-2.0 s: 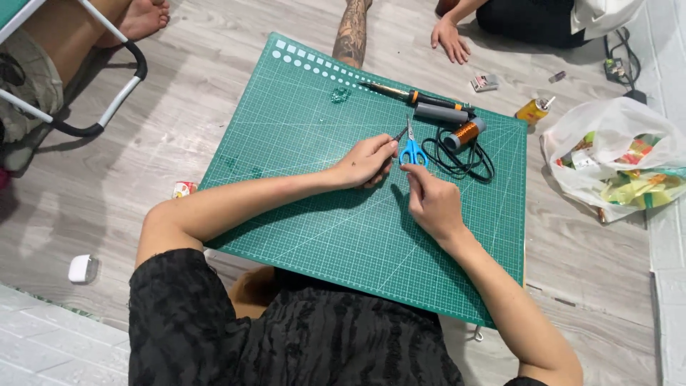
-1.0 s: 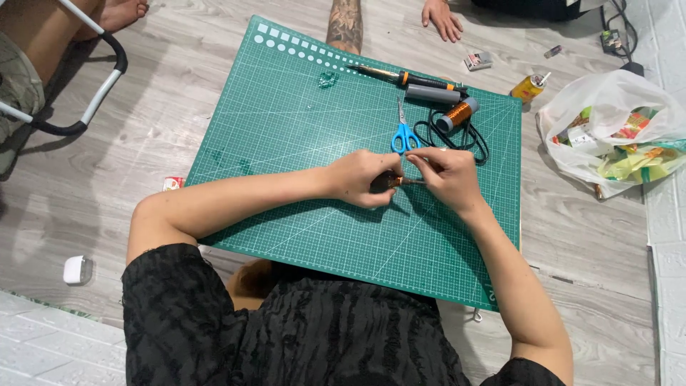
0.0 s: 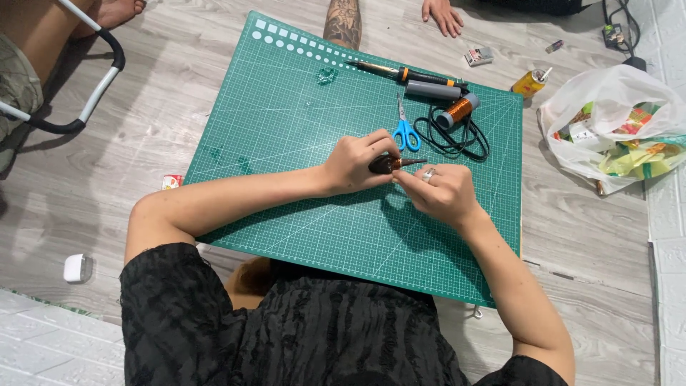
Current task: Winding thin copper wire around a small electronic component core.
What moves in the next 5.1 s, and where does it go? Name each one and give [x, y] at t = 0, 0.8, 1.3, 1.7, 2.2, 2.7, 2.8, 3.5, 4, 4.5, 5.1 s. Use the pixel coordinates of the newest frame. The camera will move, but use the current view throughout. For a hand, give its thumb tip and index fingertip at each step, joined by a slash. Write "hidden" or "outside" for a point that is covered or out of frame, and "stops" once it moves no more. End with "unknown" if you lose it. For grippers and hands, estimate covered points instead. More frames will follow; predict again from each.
dark-handled screwdriver with copper wire coil: [390, 164] [391, 162] [392, 145] [395, 160] [394, 175] [389, 174] [388, 171] [391, 167] [394, 178] [391, 159] [390, 162]
left hand: [399, 170]/[396, 155] [401, 173]/[396, 156] [404, 159]/[396, 139] [404, 176]/[400, 154] [390, 181]/[400, 164] [389, 181]/[387, 169] [391, 179]/[387, 167] [394, 175]/[387, 163] [390, 180]/[389, 171] [392, 170]/[385, 158] [398, 170]/[388, 159]
right hand: [408, 169]/[399, 175] [403, 163]/[401, 170] [409, 157]/[400, 156] [410, 161]/[403, 160] [414, 155]/[414, 158] [404, 169]/[409, 174] [401, 168]/[403, 174] [410, 168]/[405, 169] [411, 161]/[413, 168] [403, 167]/[399, 169] [408, 163]/[404, 168]

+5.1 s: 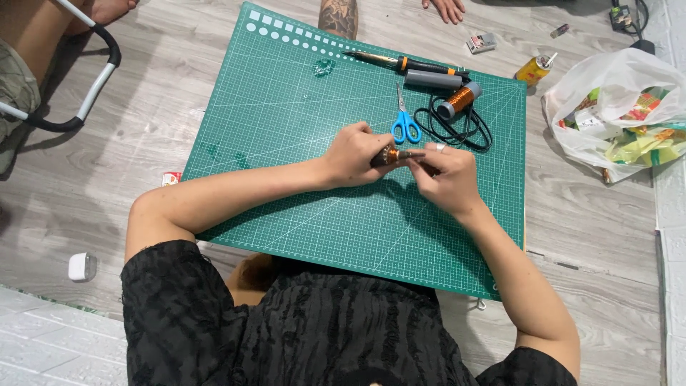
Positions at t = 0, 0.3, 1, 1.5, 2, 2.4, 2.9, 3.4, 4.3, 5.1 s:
dark-handled screwdriver with copper wire coil: [390, 155] [394, 172] [391, 160] [391, 153] [394, 166] [393, 177] [396, 184] [393, 150] [394, 159] [396, 179]
left hand: [398, 163]/[388, 152] [399, 178]/[392, 165] [389, 166]/[386, 153] [395, 159]/[388, 147] [402, 175]/[392, 161] [400, 188]/[390, 171] [400, 193]/[388, 175] [404, 166]/[384, 154] [402, 168]/[388, 162] [399, 187]/[389, 171]
right hand: [409, 156]/[404, 161] [409, 150]/[411, 156] [403, 159]/[410, 166] [406, 157]/[403, 166] [411, 146]/[413, 150] [413, 148]/[410, 156] [410, 153]/[405, 157] [409, 154]/[407, 157] [408, 156]/[401, 156] [413, 160]/[409, 158]

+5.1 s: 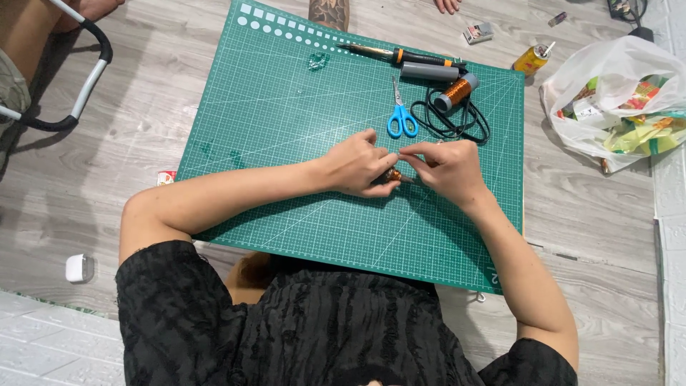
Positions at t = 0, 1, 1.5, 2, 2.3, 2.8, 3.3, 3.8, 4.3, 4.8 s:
dark-handled screwdriver with copper wire coil: [392, 174] [386, 140] [389, 168] [391, 177] [392, 173] [390, 146] [388, 147] [392, 168] [394, 170] [390, 144]
left hand: [396, 182]/[385, 166] [396, 145]/[382, 144] [398, 179]/[386, 166] [396, 185]/[387, 169] [397, 182]/[388, 165] [396, 156]/[385, 145] [397, 157]/[386, 149] [397, 179]/[389, 163] [398, 178]/[388, 162] [396, 150]/[383, 147]

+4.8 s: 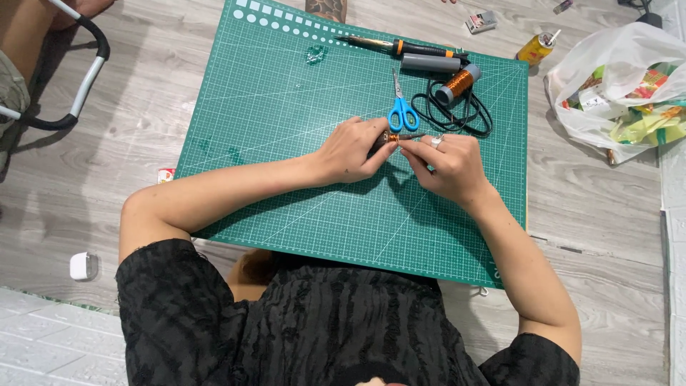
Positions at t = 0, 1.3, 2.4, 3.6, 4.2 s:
dark-handled screwdriver with copper wire coil: [390, 138] [386, 147] [377, 119] [361, 115] [365, 115]
left hand: [395, 144]/[383, 142] [397, 154]/[387, 143] [391, 125]/[390, 131] [387, 111]/[375, 125] [388, 116]/[379, 126]
right hand: [405, 145]/[404, 149] [403, 152]/[397, 158] [405, 142]/[396, 142] [425, 121]/[446, 156] [434, 115]/[445, 152]

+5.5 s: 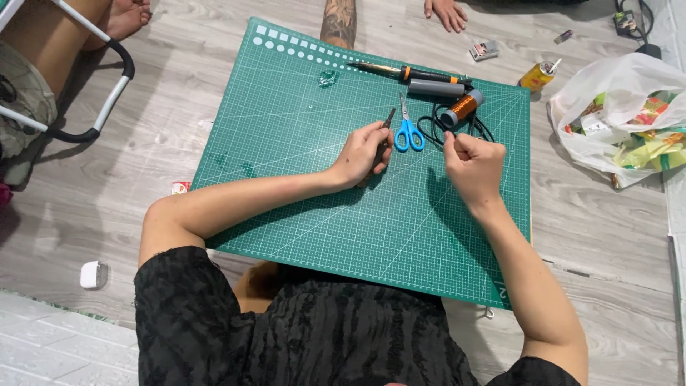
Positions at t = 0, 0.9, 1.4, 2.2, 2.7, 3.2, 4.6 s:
dark-handled screwdriver with copper wire coil: [381, 139] [382, 140] [386, 139] [403, 185] [399, 161] [396, 158] [401, 181]
left hand: [384, 129]/[392, 145] [384, 130]/[392, 138] [387, 134]/[395, 141] [412, 191]/[411, 163] [407, 164]/[404, 156] [406, 165]/[402, 150] [408, 186]/[410, 170]
right hand: [451, 136]/[466, 170] [420, 140]/[419, 139] [415, 157]/[399, 151] [420, 160]/[418, 162] [418, 160]/[421, 165] [419, 164]/[413, 166] [416, 167]/[420, 168]

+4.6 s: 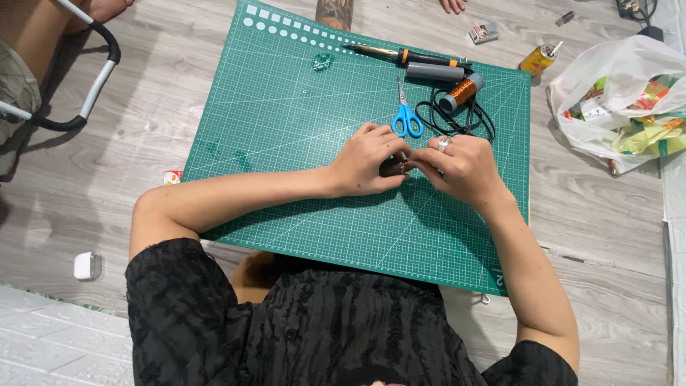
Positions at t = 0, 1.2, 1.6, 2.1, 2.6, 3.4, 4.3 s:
dark-handled screwdriver with copper wire coil: [398, 167] [399, 147] [400, 148] [403, 162] [401, 157] [400, 142] [403, 162]
left hand: [405, 173]/[406, 156] [410, 156]/[408, 140] [410, 157]/[410, 138] [409, 172]/[415, 139] [407, 166]/[410, 146] [408, 149]/[410, 134] [412, 173]/[412, 149]
right hand: [413, 153]/[417, 154] [416, 149]/[411, 148] [423, 144]/[417, 141] [421, 139]/[425, 142] [420, 142]/[427, 146] [421, 144]/[416, 151] [416, 142]/[424, 141]

